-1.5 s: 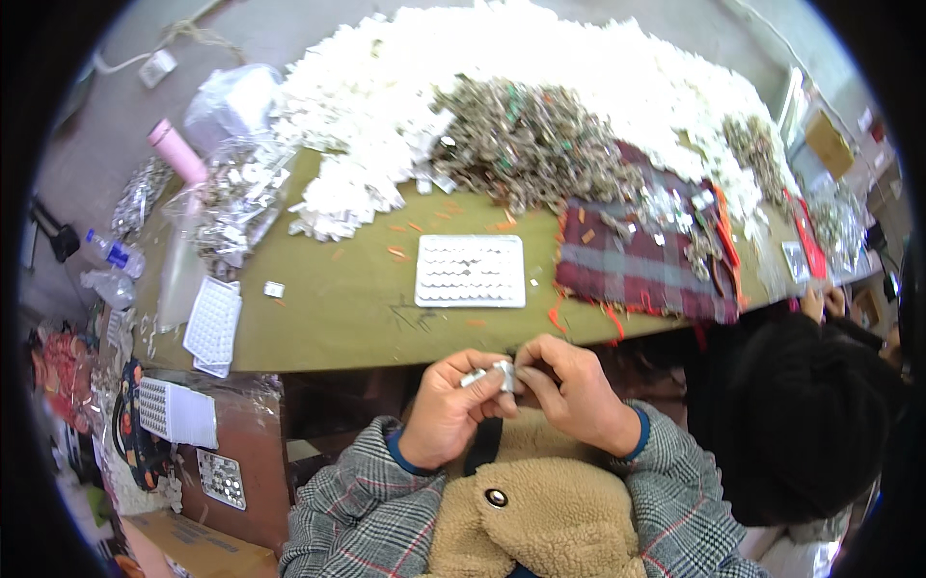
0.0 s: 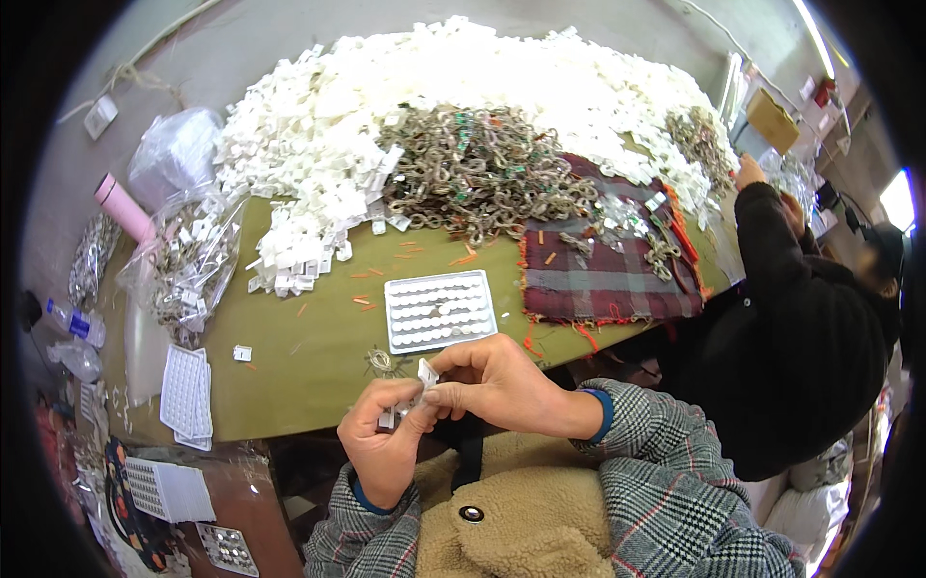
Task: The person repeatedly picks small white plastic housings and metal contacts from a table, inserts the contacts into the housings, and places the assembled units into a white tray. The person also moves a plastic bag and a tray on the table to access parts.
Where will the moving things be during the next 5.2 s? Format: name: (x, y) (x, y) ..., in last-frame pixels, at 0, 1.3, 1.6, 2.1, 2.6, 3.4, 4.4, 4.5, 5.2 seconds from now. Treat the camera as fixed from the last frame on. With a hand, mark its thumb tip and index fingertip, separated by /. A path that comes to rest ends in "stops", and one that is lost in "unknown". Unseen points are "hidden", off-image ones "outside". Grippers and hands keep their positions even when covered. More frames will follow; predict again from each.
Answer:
white hinged plastic housing: (427, 376) (446, 391) (450, 390) (454, 399) (448, 383) (452, 382) (445, 378) (444, 377) (446, 359)
white plastic housing with attached wire: (391, 416) (451, 414) (455, 415) (436, 410) hidden hidden hidden hidden (432, 380)
left hand: (430, 400)/(421, 391) (450, 416)/(456, 390) (455, 412)/(459, 389) (470, 401)/(455, 384) (460, 386)/(446, 363) (460, 384)/(448, 366) (458, 383)/(444, 363) (457, 382)/(444, 362) (453, 369)/(442, 357)
right hand: (428, 393)/(426, 388) (570, 226)/(572, 226) (539, 258)/(543, 230) (601, 230)/(612, 228) (581, 193)/(588, 188) (529, 185)/(534, 175) (647, 217)/(653, 216) (651, 215)/(658, 215) (643, 223)/(644, 221)

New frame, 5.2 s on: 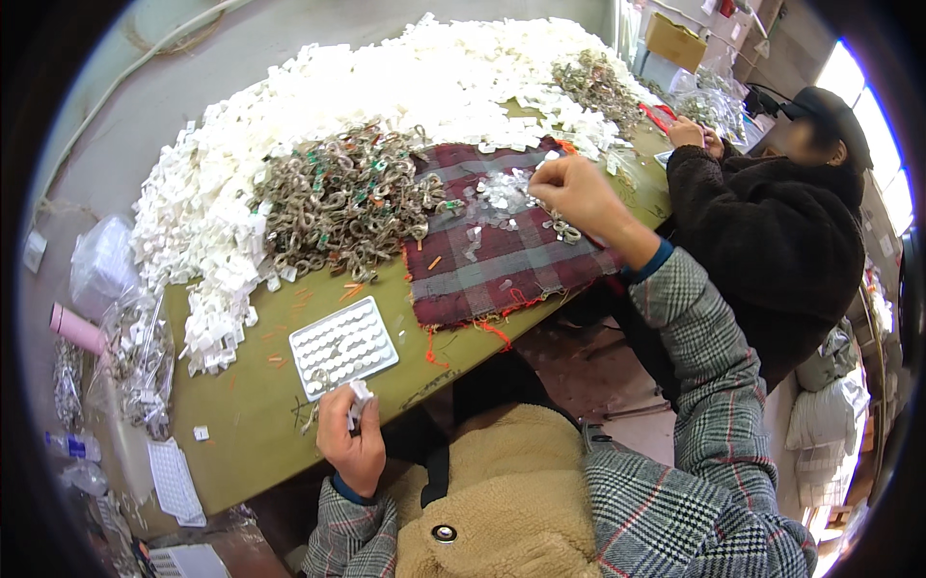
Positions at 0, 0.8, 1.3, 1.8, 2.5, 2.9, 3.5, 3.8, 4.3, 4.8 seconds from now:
white hinged plastic housing: (360, 393) (347, 400) (404, 435) (389, 441) (446, 427) (396, 423) (402, 429) (397, 424) (399, 433) (407, 444)
white plastic housing with attached wire: (353, 416) (339, 426) (385, 460) (383, 462) (421, 444) (394, 441) (392, 447) (387, 442) (387, 452) (389, 466)
coiled wire with green circuit board: (447, 205) (420, 185) (413, 420) (416, 416) (430, 394) (447, 392) (424, 427) (419, 427) (421, 433) (429, 439)
left hand: (371, 400)/(355, 392) (364, 409)/(351, 394) (421, 448)/(410, 422) (409, 455)/(405, 437) (451, 437)/(447, 423) (413, 437)/(414, 410) (417, 436)/(414, 415) (410, 432)/(409, 412) (418, 437)/(414, 422) (423, 447)/(410, 433)
right hand: (532, 191)/(534, 188) (424, 179)/(427, 171) (436, 408)/(424, 397) (444, 396)/(423, 378) (441, 392)/(435, 386) (460, 387)/(453, 380) (439, 423)/(433, 417) (436, 432)/(424, 420) (445, 433)/(427, 423) (449, 434)/(448, 428)

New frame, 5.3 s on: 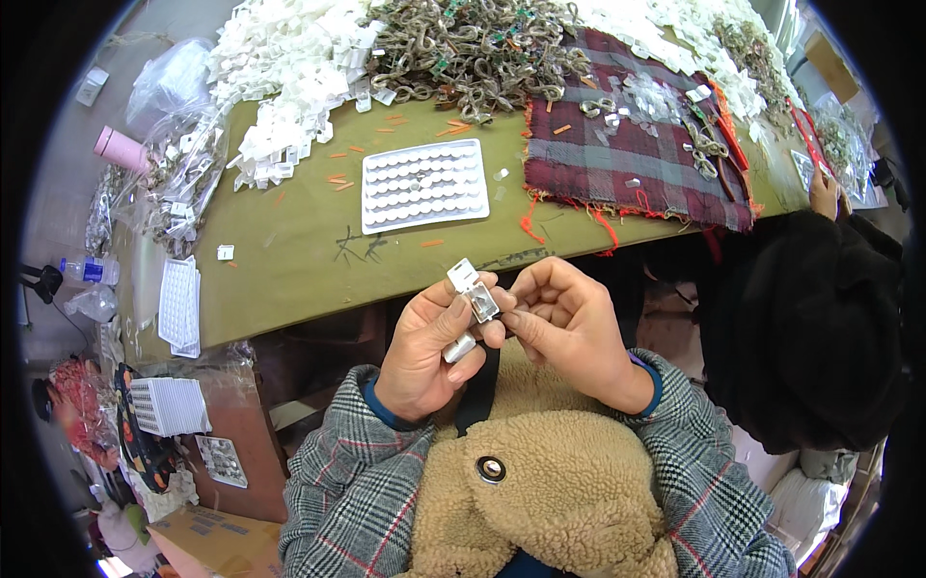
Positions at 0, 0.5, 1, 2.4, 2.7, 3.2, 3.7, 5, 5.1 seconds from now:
white hinged plastic housing: (473, 290) (476, 287) (425, 270) (452, 274) (451, 282) (431, 272) (424, 256) (425, 274) (419, 270)
white plastic housing with attached wire: (459, 348) (440, 323) (402, 325) (431, 323) (432, 333) (403, 296) (401, 293) (418, 325) (413, 325)
coiled wire with green circuit board: (489, 308) hidden hidden hidden (482, 316) (475, 292) (461, 288) hidden hidden
left hand: (454, 295)/(488, 279) (477, 314)/(485, 298) (410, 281)/(434, 266) (444, 292)/(459, 282) (437, 297)/(456, 286) (432, 283)/(437, 279) (417, 271)/(434, 261) (427, 292)/(436, 285) (421, 292)/(432, 284)
right hand: (510, 312)/(512, 307) (492, 315)/(497, 304) (488, 210)/(475, 195) (485, 305)/(457, 282) (482, 290)/(461, 258) (496, 186)/(486, 156) (491, 192)/(475, 171) (461, 331)/(437, 289) (473, 327)/(446, 284)

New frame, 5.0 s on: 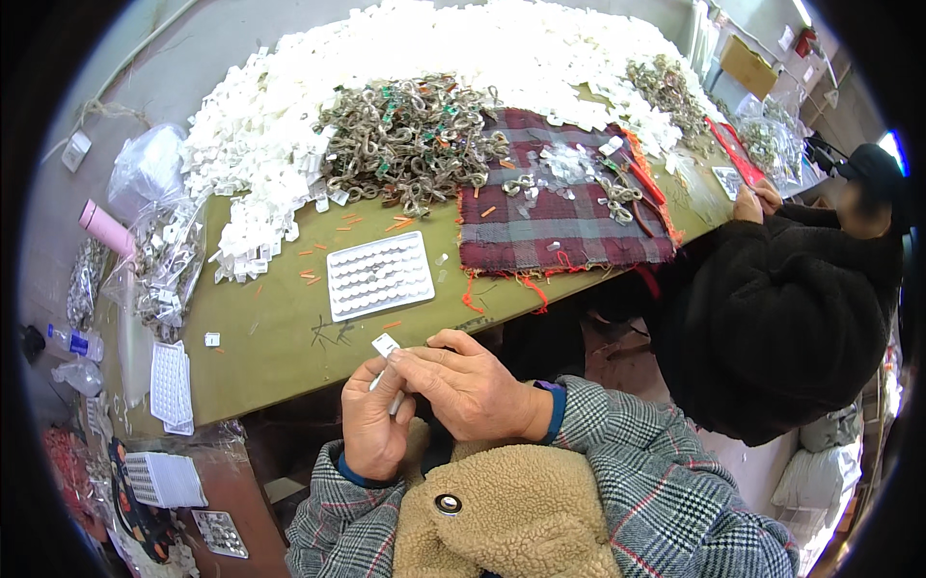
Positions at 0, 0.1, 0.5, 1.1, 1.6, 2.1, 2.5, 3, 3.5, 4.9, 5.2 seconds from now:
white hinged plastic housing: (388, 350) (382, 347) (429, 359) (428, 379) (427, 378) (424, 381) (422, 381) (421, 362) (420, 376) (242, 308) (95, 215)
white plastic housing with attached wire: (388, 393) (383, 393) (408, 388) hidden hidden (402, 399) (400, 396) (402, 396) (391, 393) hidden (97, 236)
coiled wire with green circuit board: hidden hidden (457, 396) hidden hidden (449, 380) hidden hidden hidden (278, 337) hidden
left hand: (392, 365)/(398, 358) (387, 364)/(395, 357) (437, 381)/(439, 377) (409, 372)/(434, 370) (406, 371)/(431, 372) (407, 374)/(419, 369) (405, 373)/(421, 367) (401, 364)/(415, 346) (404, 376)/(417, 359) (240, 306)/(255, 293) (113, 214)/(110, 200)
right hand: (422, 392)/(398, 360) (431, 387)/(404, 354) (425, 361)/(431, 362) (439, 391)/(433, 368) (438, 392)/(433, 373) (463, 303)/(451, 270) (473, 345)/(463, 307) (471, 335)/(462, 322) (450, 382)/(409, 347) (467, 294)/(462, 290) (476, 291)/(471, 288)

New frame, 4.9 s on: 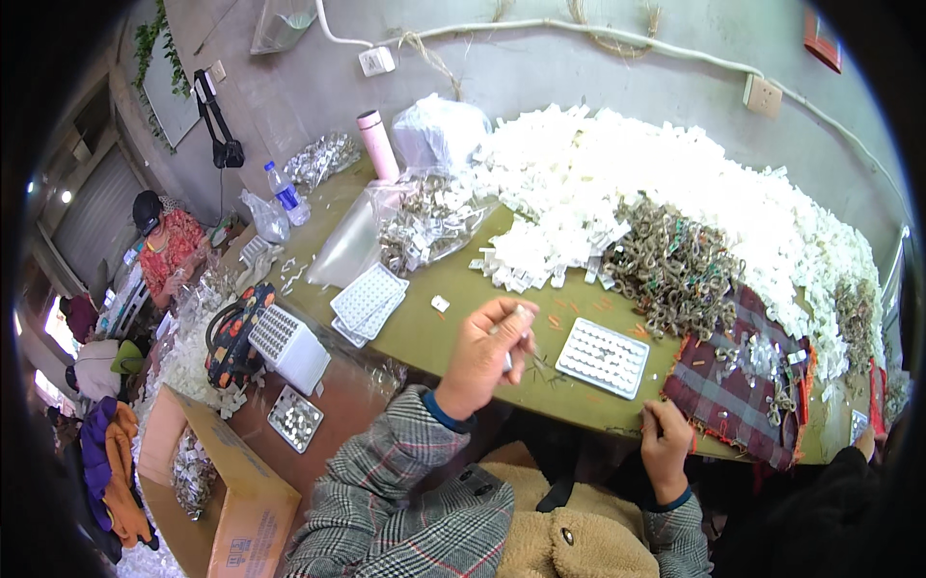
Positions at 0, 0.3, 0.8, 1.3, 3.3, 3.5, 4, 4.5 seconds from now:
white hinged plastic housing: (521, 314) (430, 145) hidden hidden hidden hidden hidden hidden
white hinged plastic housing: hidden hidden hidden hidden hidden (537, 288) (627, 425) (613, 446)
left hand: (524, 313)/(535, 310) (450, 160)/(449, 147) (437, 213)/(440, 204) (424, 245)/(449, 201) (547, 276)/(538, 284) (539, 277)/(522, 283) (615, 434)/(606, 430) (601, 454)/(615, 449)
right hand: (648, 411)/(648, 405) (654, 413)/(653, 408) (661, 416)/(660, 411) (658, 416)/(657, 411) (654, 421)/(654, 413) (654, 417)/(654, 408) (624, 428)/(623, 422) (686, 405)/(689, 395)

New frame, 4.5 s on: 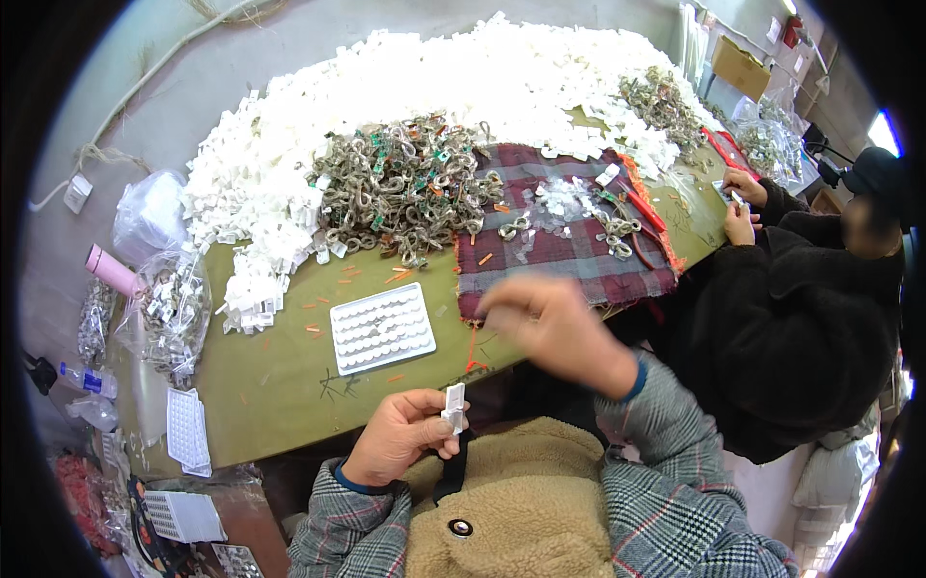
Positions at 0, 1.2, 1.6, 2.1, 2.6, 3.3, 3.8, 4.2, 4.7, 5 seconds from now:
white hinged plastic housing: (454, 407) (463, 419) (464, 424) (435, 414) (437, 407) (436, 416) (431, 407) (426, 429) stops
coiled wire with green circuit board: (514, 227) (476, 426) hidden hidden hidden (452, 423) (447, 414) (455, 430) stops
left hand: (448, 424)/(460, 407) (469, 437)/(458, 419) (464, 434)/(460, 420) (442, 427)/(434, 411) (443, 422)/(434, 408) (443, 434)/(443, 412) (438, 420)/(440, 407) (449, 439)/(434, 422) stops
right hand: (496, 318)/(493, 304) (481, 438)/(469, 413) (493, 425)/(468, 377) (463, 432)/(452, 416) (464, 428)/(460, 407) (458, 423)/(457, 418) (461, 435)/(449, 413) (469, 437)/(468, 425) stops

